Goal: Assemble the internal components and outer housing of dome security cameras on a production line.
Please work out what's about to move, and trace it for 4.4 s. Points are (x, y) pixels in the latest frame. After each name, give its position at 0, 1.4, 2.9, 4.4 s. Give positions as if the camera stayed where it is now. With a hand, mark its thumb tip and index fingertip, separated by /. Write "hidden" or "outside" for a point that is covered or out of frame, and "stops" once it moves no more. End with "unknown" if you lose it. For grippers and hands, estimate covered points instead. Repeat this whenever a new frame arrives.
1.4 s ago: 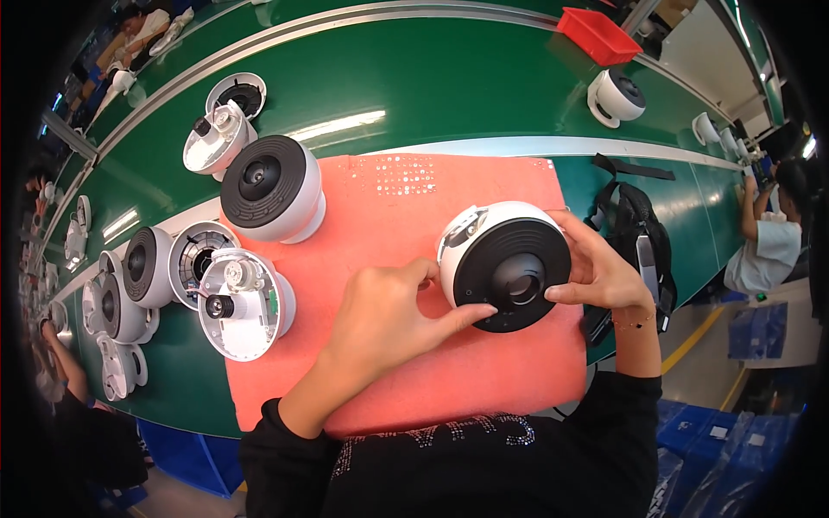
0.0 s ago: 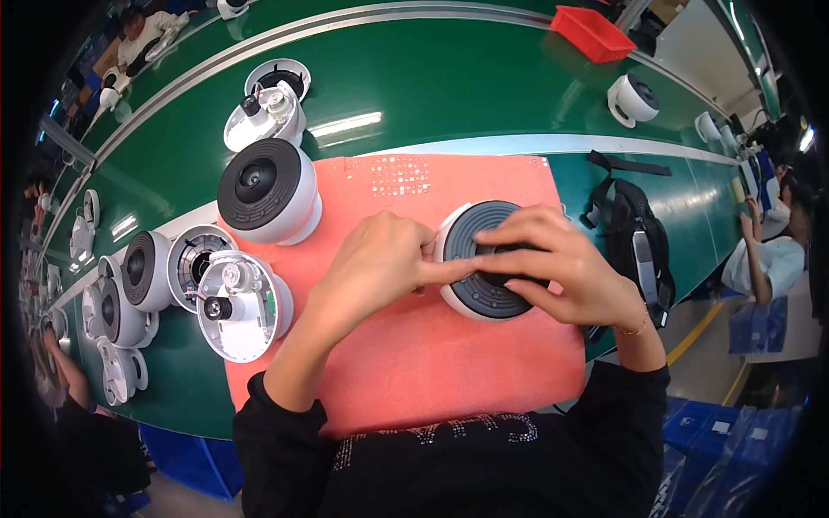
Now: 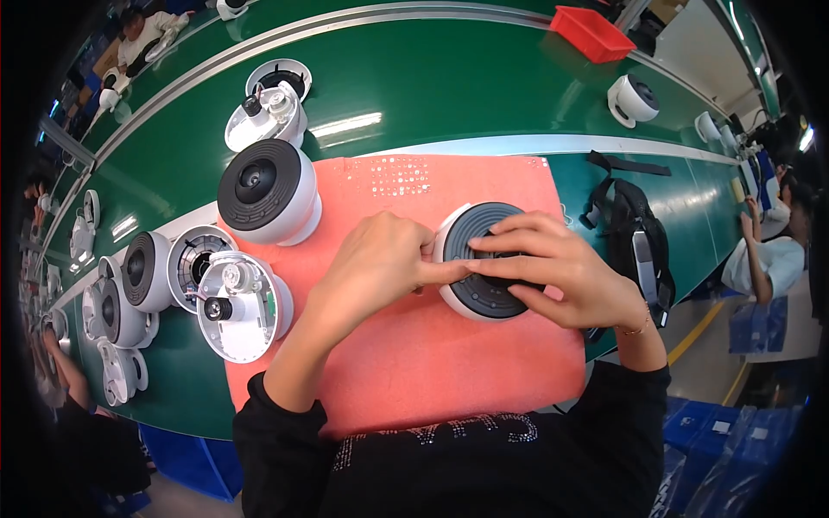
white dome camera with black face: (492, 259) (417, 83) hidden (592, 114)
white dome camera with black face: (267, 114) (267, 114) (430, 83) (475, 325)
left hand: (468, 268)/(415, 281) (348, 169)/(347, 105) (341, 68)/(383, 84) (467, 433)/(468, 384)
right hand: (512, 295)/(484, 261) (432, 186)/(482, 46) (574, 164)/(541, 120) (542, 391)/(537, 351)

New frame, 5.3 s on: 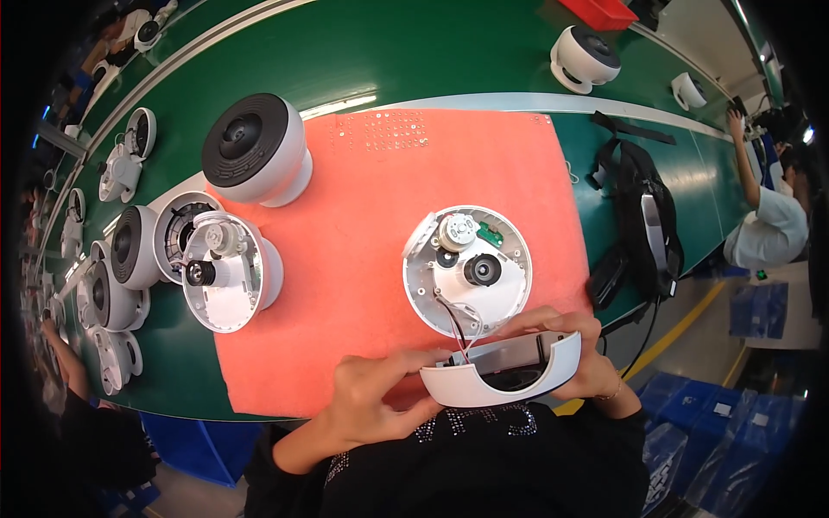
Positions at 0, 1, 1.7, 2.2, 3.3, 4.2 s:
white dome camera with black face: (471, 282) (475, 269) (471, 262) (466, 260) (465, 269) (468, 270)
left hand: (447, 395)/(440, 357) (427, 333)/(432, 317) (450, 308)/(395, 305) (441, 308)/(387, 307) (438, 397)/(440, 346) (445, 387)/(459, 326)
right hand: (513, 391)/(544, 318) (535, 291)/(499, 201) (495, 231)/(500, 219) (487, 264)/(497, 202) (528, 385)/(531, 339) (520, 385)/(516, 321)

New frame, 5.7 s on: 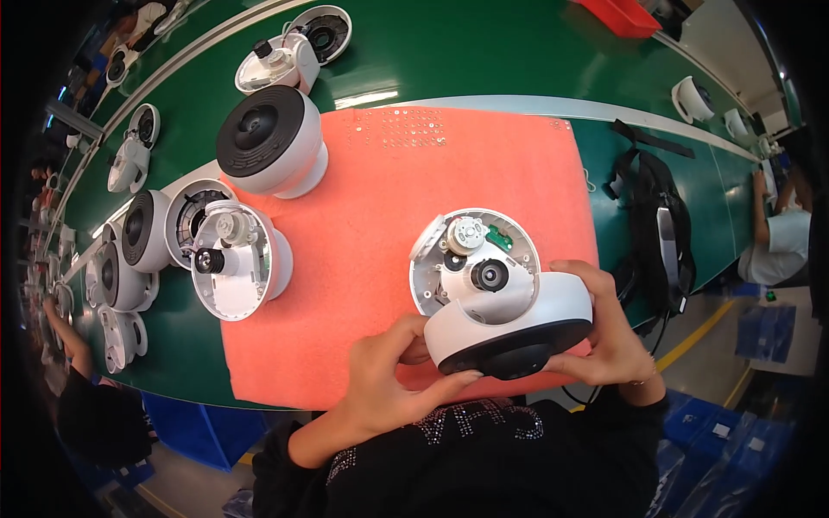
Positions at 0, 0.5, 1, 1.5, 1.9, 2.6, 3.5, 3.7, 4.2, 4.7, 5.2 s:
white dome camera with black face: (487, 287) (489, 285) (482, 279) (480, 276) (480, 281) (481, 255) hidden hidden outside outside outside
white dome camera with black face: (282, 62) (282, 62) (282, 62) (282, 62) (282, 62) (282, 62) (282, 62) (282, 62) (282, 62) (497, 24) (548, 41)
left hand: (473, 376)/(444, 328) (469, 343)/(434, 322) (452, 322)/(404, 325) (458, 317)/(408, 323) (457, 323)/(407, 330) (475, 324)/(419, 219) (333, 119)/(357, 51) (340, 60)/(394, 25) (370, 16)/(369, 34) (468, 36)/(448, 52) (476, 25)/(468, 48)
right hand: (540, 366)/(562, 254) (544, 324)/(500, 219) (495, 214)/(515, 223) (494, 216)/(514, 221) (508, 321)/(491, 256) (496, 281)/(506, 195) (445, 149)/outside (412, 117)/(543, 3) (518, 79)/(526, 64) (579, 69)/(573, 56) (622, 124)/(635, 85)

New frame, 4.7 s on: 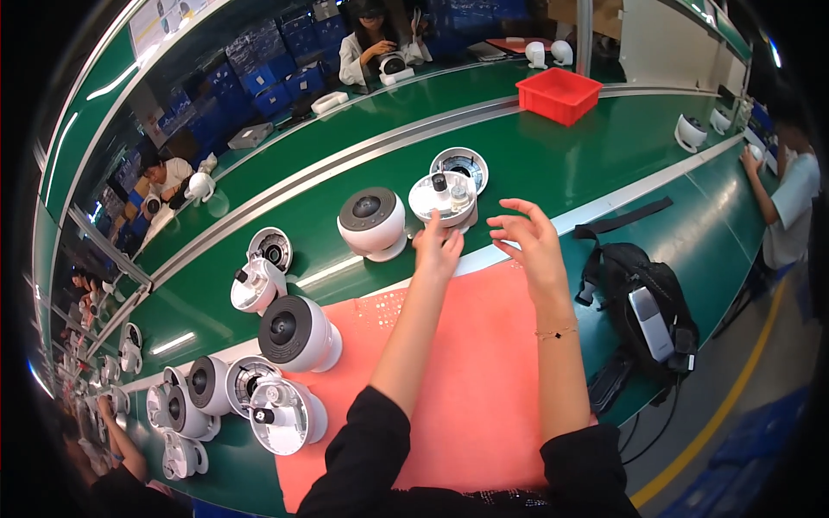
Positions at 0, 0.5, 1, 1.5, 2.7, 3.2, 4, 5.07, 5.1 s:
white dome camera with black face: (444, 198) (468, 215) (454, 291) (468, 433) (466, 427) (461, 426) (457, 427) (309, 288) (308, 286)
left hand: (432, 210)/(428, 223) (424, 211)/(432, 225) (410, 236)/(433, 236) (499, 378)/(503, 364) (451, 452)/(413, 443) (451, 450)/(412, 446) (450, 446)/(405, 443) (288, 341)/(302, 286) (288, 337)/(303, 282)
right hand: (506, 219)/(503, 205) (553, 251)/(554, 209) (589, 359)/(582, 366) (510, 506)/(475, 461) (490, 408)/(505, 390) (485, 449)/(485, 404) (496, 431)/(478, 383) (345, 369)/(373, 235) (344, 356)/(374, 228)

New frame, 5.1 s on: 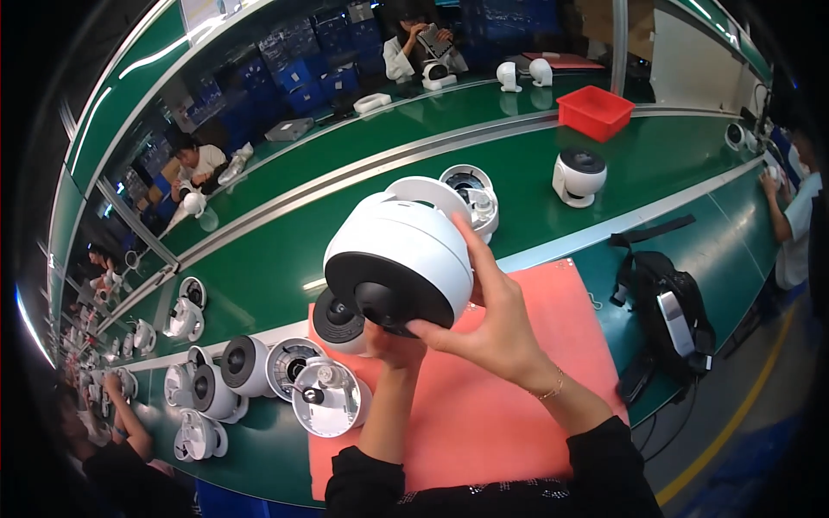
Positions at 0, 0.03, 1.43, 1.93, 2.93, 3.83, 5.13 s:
white dome camera with black face: (400, 259) (400, 255) (576, 168) stops
white dome camera with black face: (471, 201) (471, 201) (514, 190) (518, 190) (486, 369) (511, 351) (503, 351)
left hand: (350, 317)/(364, 267) (350, 314)/(365, 264) (400, 268)/(395, 255) (397, 292)/(449, 270) (421, 429)/(424, 390) (450, 377)/(467, 366) (498, 371)/(460, 377)
right hand: (420, 339)/(457, 217) (420, 326)/(457, 212) (507, 200)/(524, 207) (559, 223)/(541, 208) (487, 475)/(468, 443) (552, 345)/(542, 324) (535, 372)/(508, 356)

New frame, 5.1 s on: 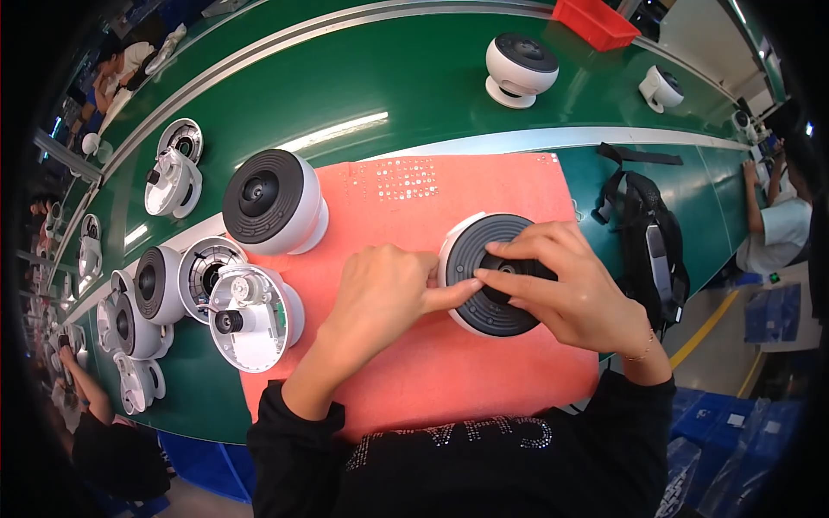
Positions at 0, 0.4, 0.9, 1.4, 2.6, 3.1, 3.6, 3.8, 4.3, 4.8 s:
white dome camera with black face: (500, 275) (497, 273) (493, 269) (401, 138) (435, 50) (462, 45) stops
white dome camera with black face: (174, 177) (174, 177) (174, 177) (174, 177) (174, 177) (174, 177) (247, 111) (254, 68) (422, 94) (491, 253)
left hand: (473, 289)/(419, 288) (459, 283)/(412, 283) (479, 311)/(443, 210) (332, 229)/(319, 148) (340, 112)/(359, 95) (348, 138)/(320, 162) (330, 153)/(313, 161) (333, 128)/(311, 136) (346, 116)/(364, 118) (436, 180)/(448, 188)
right hand: (523, 298)/(493, 274) (517, 253)/(531, 196) (490, 282)/(515, 191) (434, 239)/(452, 76) (456, 78)/(441, 81) (447, 84)/(439, 110) (304, 129)/(318, 115) (352, 104)/(371, 89) (508, 186)/(508, 139) (590, 321)/(610, 308)

